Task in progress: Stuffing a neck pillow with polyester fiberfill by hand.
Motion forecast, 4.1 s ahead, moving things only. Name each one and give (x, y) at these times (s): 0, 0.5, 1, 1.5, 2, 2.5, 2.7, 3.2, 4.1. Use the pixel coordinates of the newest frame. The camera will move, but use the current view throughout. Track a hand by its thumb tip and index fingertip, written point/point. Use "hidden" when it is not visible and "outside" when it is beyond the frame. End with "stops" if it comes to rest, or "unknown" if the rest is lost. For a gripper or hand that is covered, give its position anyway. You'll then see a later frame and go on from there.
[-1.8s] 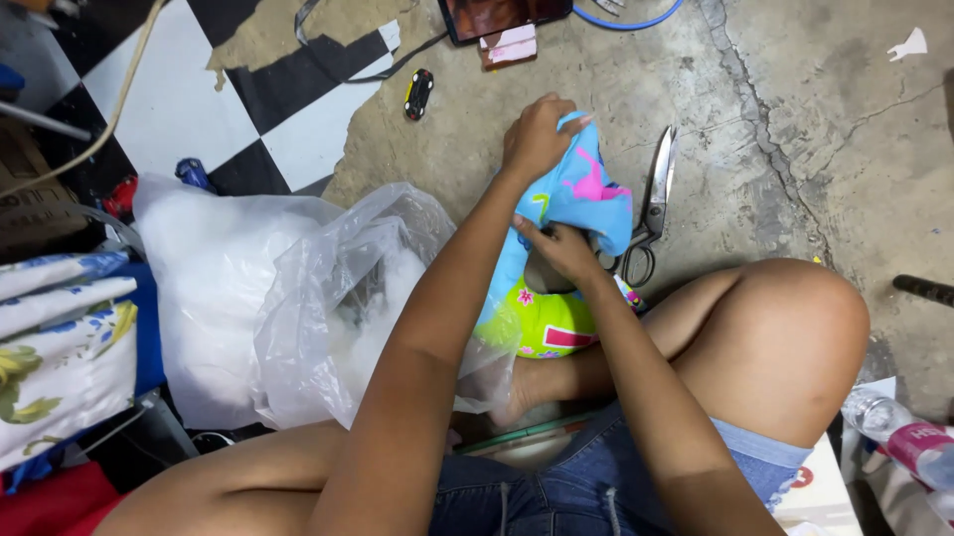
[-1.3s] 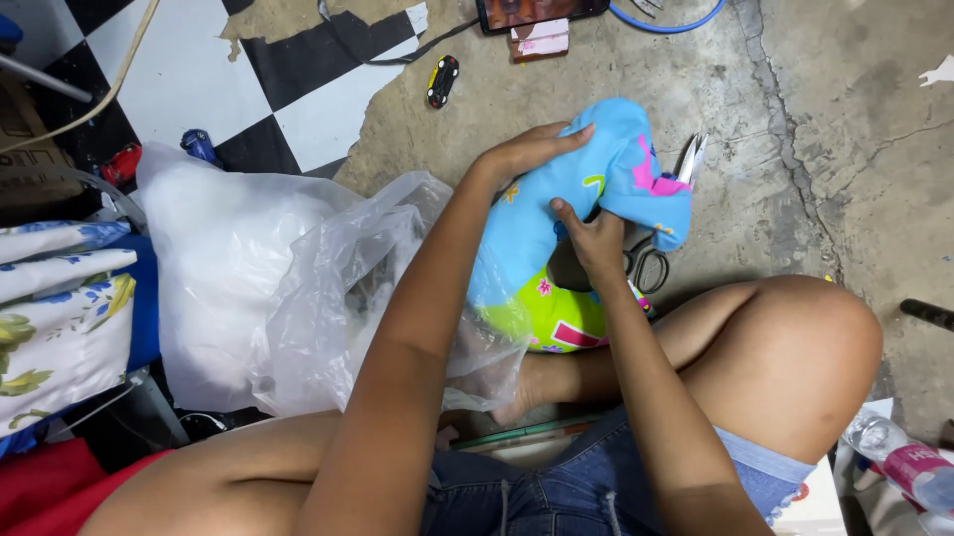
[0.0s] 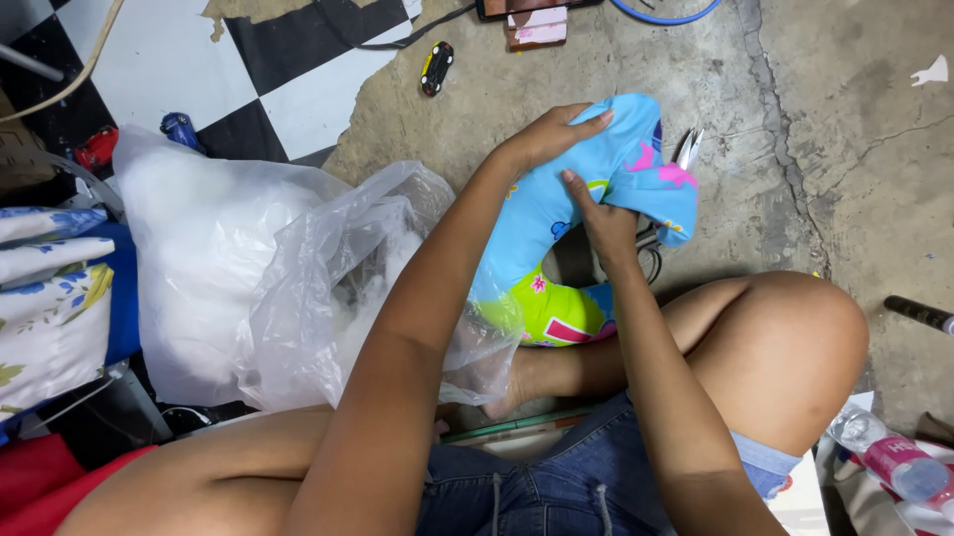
blue and green neck pillow: (546, 208) (542, 226) (564, 217) (554, 206) (560, 218) (553, 201) (553, 201) (553, 201) (546, 197)
clump of white fiberfill: hidden hidden hidden hidden hidden (383, 339) (425, 312) (434, 296) (849, 209)
left hand: (612, 115)/(607, 105) (642, 121)/(634, 132) (590, 231)/(608, 175) (584, 220)/(609, 190) (561, 213)/(585, 173) (369, 406)/(379, 298) (386, 395)/(391, 289) (427, 364)/(403, 302) (639, 239)/(641, 240)
right hand: (568, 174)/(600, 148) (546, 186)/(554, 160) (596, 179)/(633, 186) (612, 182)/(596, 204) (513, 306)/(522, 276) (388, 356)/(380, 325) (444, 300)/(464, 249) (430, 280)/(451, 240) (808, 234)/(864, 165)

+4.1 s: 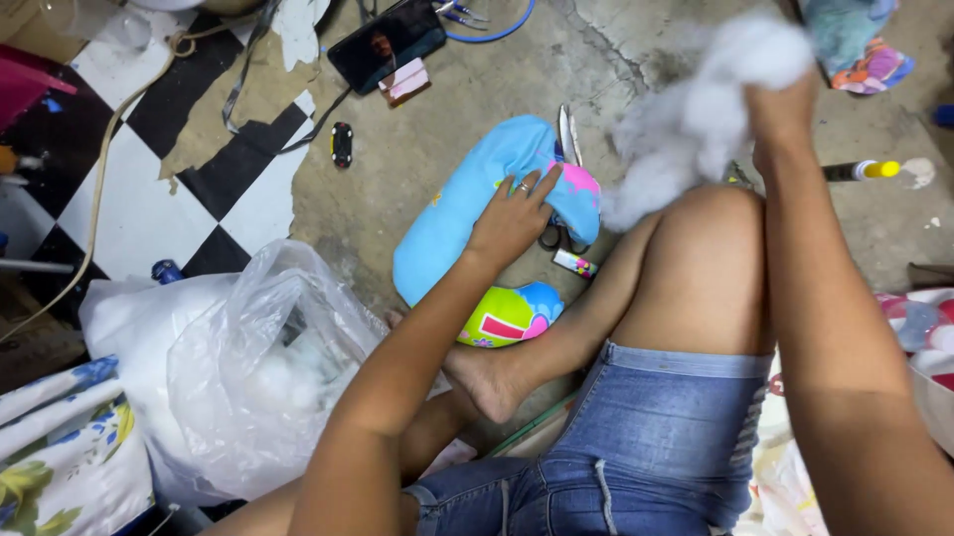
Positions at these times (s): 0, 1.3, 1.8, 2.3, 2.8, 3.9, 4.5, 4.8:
blue and green neck pillow: (470, 208) (443, 242) stops
clump of white fiberfill: (708, 112) (485, 206) (483, 206) (480, 221) (481, 198) (491, 236) (492, 233) (479, 228)
left hand: (540, 208)/(543, 208) (443, 162)/(455, 166) (452, 174)/(468, 163) (445, 152)/(448, 157) (473, 169)/(467, 158) (485, 216)/(490, 177) (484, 207)/(492, 171) (464, 205)/(471, 150)
right hand: (687, 146)/(701, 72) (495, 210)/(513, 193) (491, 208)/(517, 186) (543, 229)/(555, 203) (481, 204)/(493, 173) (489, 184)/(505, 165) (483, 185)/(497, 170) (490, 168)/(504, 155)

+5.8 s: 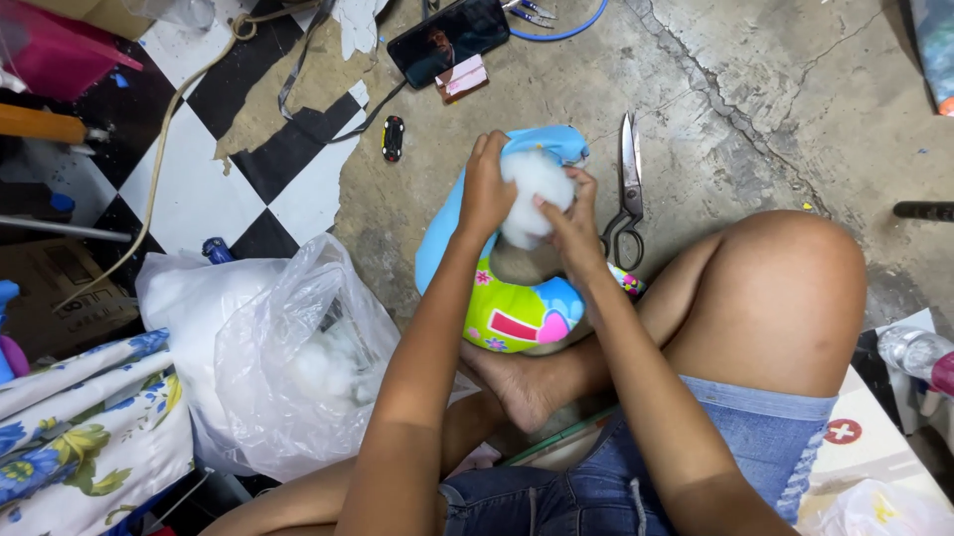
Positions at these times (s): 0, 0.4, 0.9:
clump of white fiberfill: (532, 194) (535, 214) (530, 205)
left hand: (506, 178)/(511, 147) (540, 197)/(542, 176) (501, 182)/(498, 147)
right hand: (539, 192)/(569, 168) (547, 203)/(561, 190) (528, 210)/(552, 189)

